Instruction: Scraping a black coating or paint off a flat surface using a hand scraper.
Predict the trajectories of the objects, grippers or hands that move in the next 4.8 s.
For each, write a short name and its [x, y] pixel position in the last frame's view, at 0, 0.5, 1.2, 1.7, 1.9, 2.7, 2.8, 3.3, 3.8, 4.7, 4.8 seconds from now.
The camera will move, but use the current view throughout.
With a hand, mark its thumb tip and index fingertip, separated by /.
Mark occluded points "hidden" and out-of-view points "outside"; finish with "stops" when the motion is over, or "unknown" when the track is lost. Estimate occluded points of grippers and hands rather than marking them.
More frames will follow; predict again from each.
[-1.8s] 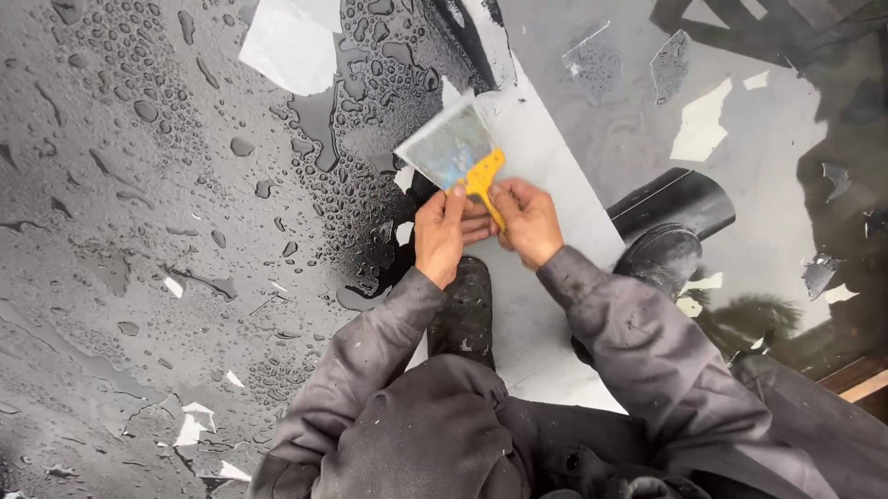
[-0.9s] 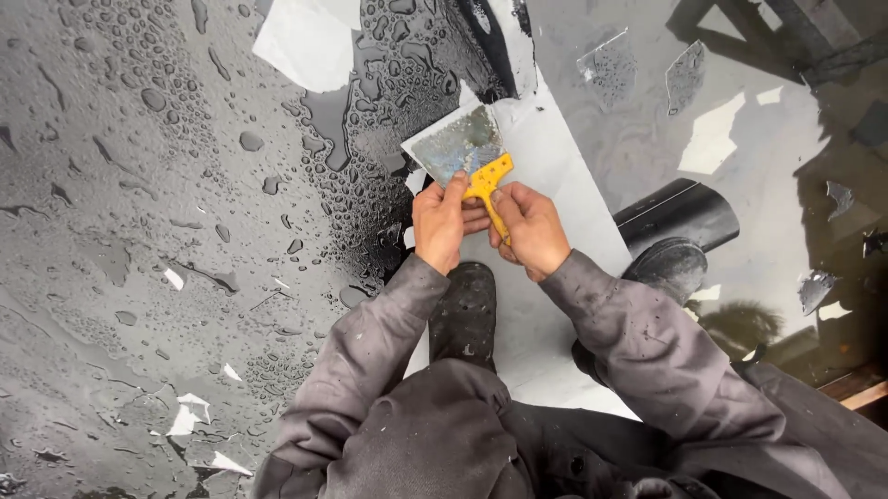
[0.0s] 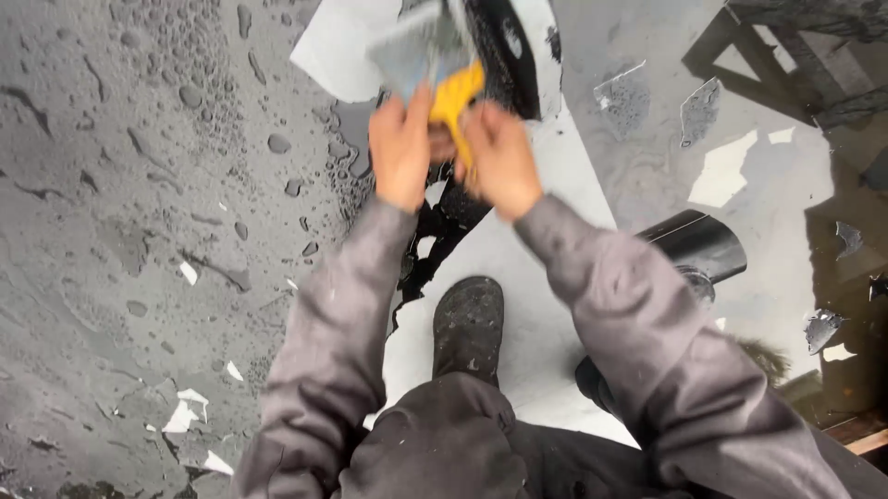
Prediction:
yellow-handled scraper: [444, 79] [499, 186] [479, 140] [480, 139] [480, 142] [462, 96] [455, 96] [412, 102] [487, 192] [509, 185] [509, 182]
large white coating flake: [340, 49] [340, 49] [340, 49] [340, 49] [340, 49] [340, 49] [340, 49] [273, 61] [247, 104] stops
left hand: [421, 83]/[434, 104] [466, 173]/[467, 202] [441, 124]/[427, 127] [502, 72]/[481, 89] [497, 71]/[485, 81] [357, 227]/[346, 240] [354, 199]/[336, 198] [378, 150]/[353, 133] [436, 184]/[411, 172] [493, 186]/[496, 184] [494, 182]/[498, 183]
right hand: [465, 114]/[456, 130] [520, 219]/[510, 229] [499, 173]/[491, 179] [494, 166]/[485, 174] [497, 169]/[488, 177] [483, 126]/[479, 137] [472, 122]/[468, 135] [438, 137]/[440, 144] [507, 232]/[497, 238] [528, 219]/[526, 224] [532, 214]/[528, 218]

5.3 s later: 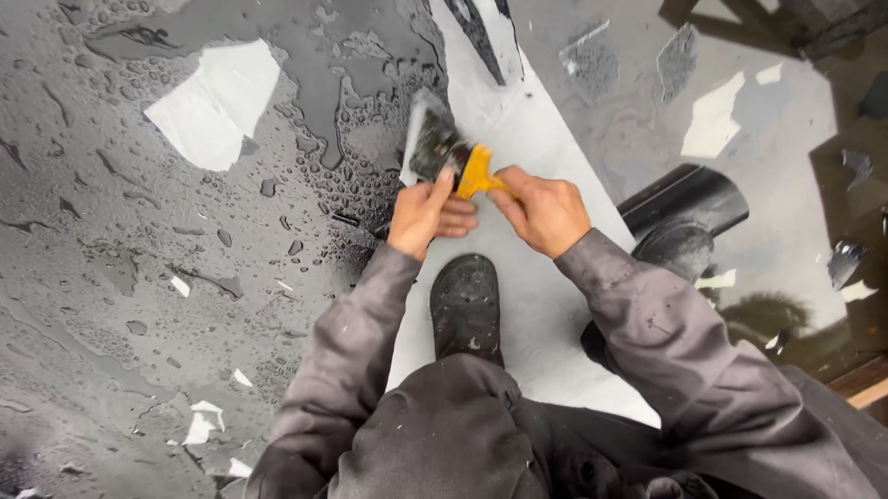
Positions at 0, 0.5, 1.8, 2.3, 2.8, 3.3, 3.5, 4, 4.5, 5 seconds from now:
yellow-handled scraper: [459, 161] [412, 244] [428, 244] [484, 173] [490, 165] [487, 118] [476, 72] [465, 62] [460, 44] [511, 163]
small white coating strip: hidden hidden [413, 180] [269, 174] stops
left hand: [446, 169]/[464, 193] [359, 209]/[349, 201] [385, 186]/[382, 179] [436, 177]/[439, 181] [480, 171]/[488, 162] [455, 173]/[460, 163] [459, 172]/[470, 165] [433, 177]/[444, 167] [429, 176]/[443, 167] [440, 219]/[455, 222]
right hand: [500, 186]/[506, 170] [453, 270]/[453, 252] [475, 256]/[476, 247] [510, 199]/[505, 207] [511, 191]/[509, 200] [496, 175]/[503, 153] [482, 117]/[490, 92] [467, 118]/[472, 83] [468, 95]/[477, 81] [542, 191]/[539, 194]

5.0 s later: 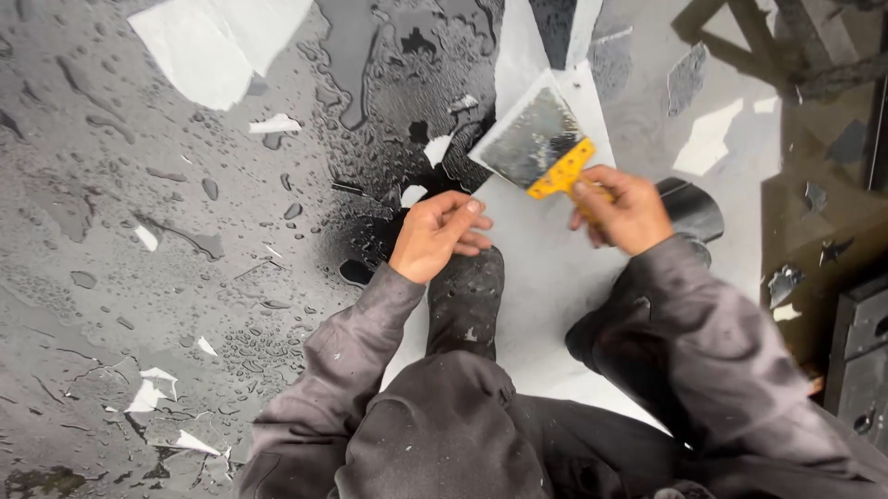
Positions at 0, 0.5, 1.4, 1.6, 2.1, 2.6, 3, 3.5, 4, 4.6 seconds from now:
yellow-handled scraper: [549, 155] [556, 175] [511, 172] [513, 165] [519, 145] [432, 150] [526, 132] [488, 56] outside outside
long gray coating piece: hidden hidden hidden hidden [404, 193] [301, 176] [226, 200] [230, 207] stops
left hand: [469, 204]/[479, 209] [448, 191]/[440, 187] [481, 203]/[464, 167] [483, 206]/[465, 173] [485, 200]/[460, 181] [332, 239]/[316, 249] [289, 226]/[227, 224] [464, 83]/[448, 20] [417, 94]/[390, 27] [381, 161]/[347, 124]
right hand: [578, 190]/[571, 192] [579, 196]/[576, 206] [519, 204]/[514, 217] [526, 190]/[520, 202] [537, 160]/[533, 176] [464, 185]/[469, 179] [551, 156]/[542, 182] [504, 71]/[497, 103] outside/[430, 22] outside

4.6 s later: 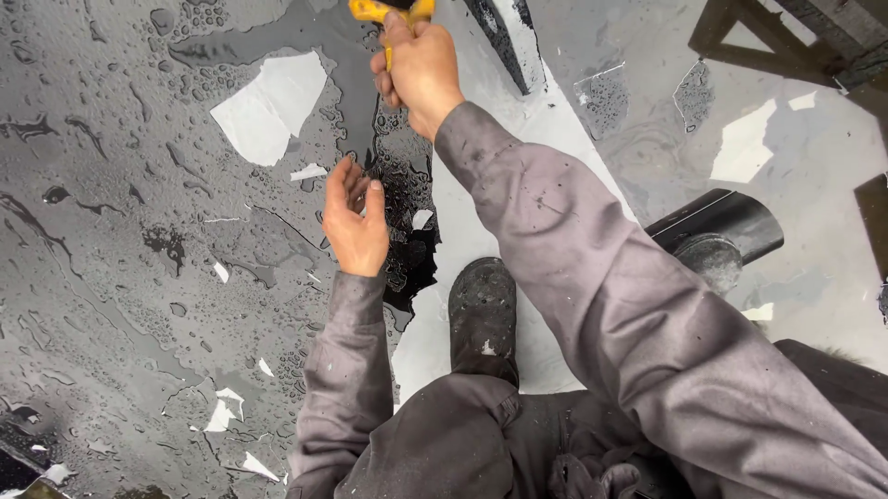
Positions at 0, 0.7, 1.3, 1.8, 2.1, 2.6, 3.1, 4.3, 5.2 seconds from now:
yellow-handled scraper: [390, 7] [436, 79] [416, 42] outside [441, 108] [492, 155] [471, 135] [443, 97] [449, 131]
gray coating shard: hidden hidden hidden hidden hidden hidden hidden [398, 102] [342, 82]
left hand: [374, 184]/[346, 159] [399, 183]/[382, 162] [392, 191]/[384, 171] [375, 192]/[373, 179] [387, 197]/[386, 182] [395, 192]/[390, 179] [417, 186]/[398, 168] [411, 152]/[387, 119] [335, 105]/[326, 107]
right hand: [390, 13]/[383, 39] [454, 98]/[448, 125] [431, 59]/[426, 83] outside [455, 149]/[451, 152] [498, 185]/[498, 196] [477, 164]/[477, 174] [454, 121]/[449, 137] [465, 165]/[469, 173]

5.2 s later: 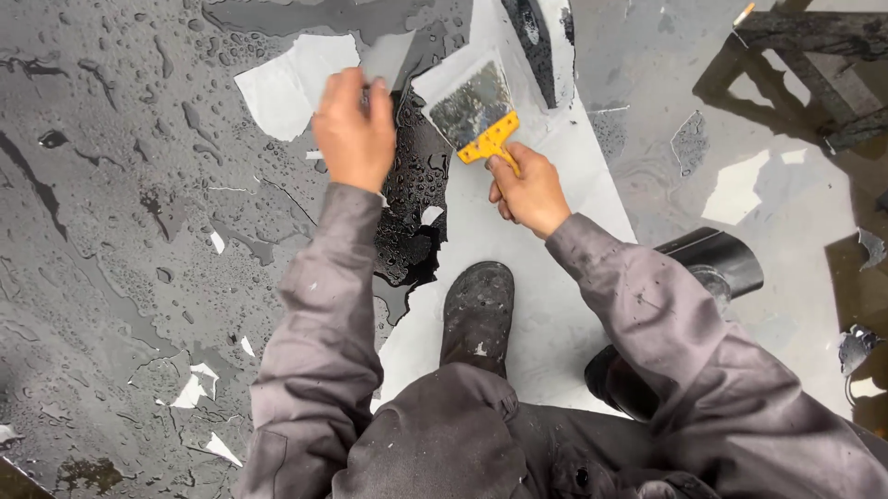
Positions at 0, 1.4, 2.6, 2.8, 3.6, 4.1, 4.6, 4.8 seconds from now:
yellow-handled scraper: [481, 126] [483, 177] [464, 176] [461, 165] [431, 170] [438, 159] [432, 203] [440, 226]
black coating flake: hidden hidden hidden hidden [398, 155] [312, 239] hidden hidden
left hand: [376, 82]/[367, 83] [417, 180]/[402, 159] [444, 215]/[416, 194] [439, 217]/[410, 199] [441, 224]/[412, 223] [337, 250]/[330, 267] unknown
right hand: [492, 161]/[493, 170] [498, 199]/[497, 210] [478, 195]/[484, 209] [475, 178]/[479, 190] [441, 192]/[461, 199] [462, 189]/[468, 182] [457, 227]/[459, 213] [462, 241]/[468, 237]

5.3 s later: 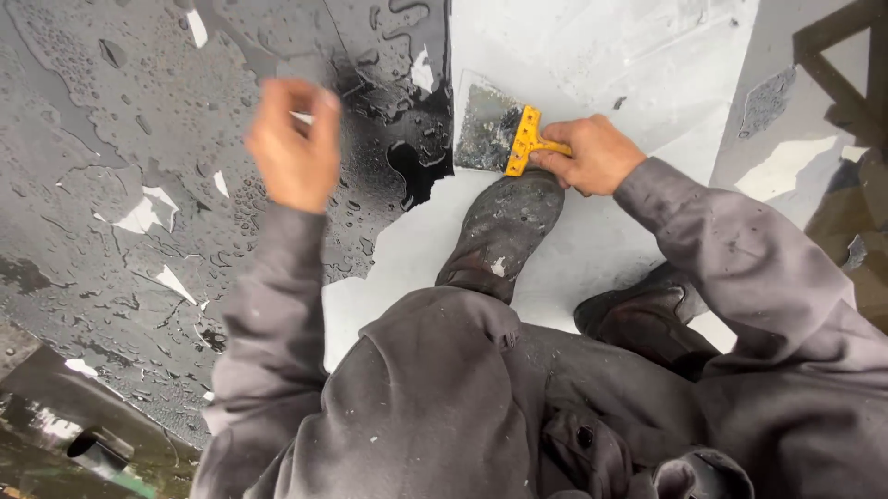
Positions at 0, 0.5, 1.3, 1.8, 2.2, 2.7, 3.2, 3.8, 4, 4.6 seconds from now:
yellow-handled scraper: [511, 137] [500, 136] [444, 160] [518, 68] [475, 2] [525, 52] [504, 24] outside [476, 21] [523, 88]
narrow black-and-white coating strip: hidden [445, 132] [397, 120] [155, 14] hidden hidden hidden hidden hidden hidden
left hand: [327, 91]/[311, 93] [460, 183]/[426, 168] [435, 192]/[422, 195] [155, 82]/[139, 53] [338, 88]/[330, 69] [483, 97]/[493, 102] [462, 92]/[466, 95] outside/[468, 38] [471, 65]/[492, 99] [489, 135]/[509, 142]
right hand: [535, 155]/[541, 151] [524, 149]/[530, 142] [477, 189]/[495, 173] [537, 117]/[545, 119] [488, 45]/[488, 54] [536, 92]/[536, 106] [502, 74]/[502, 88] outside/[450, 12] [480, 68]/[470, 80] [546, 101]/[546, 113]

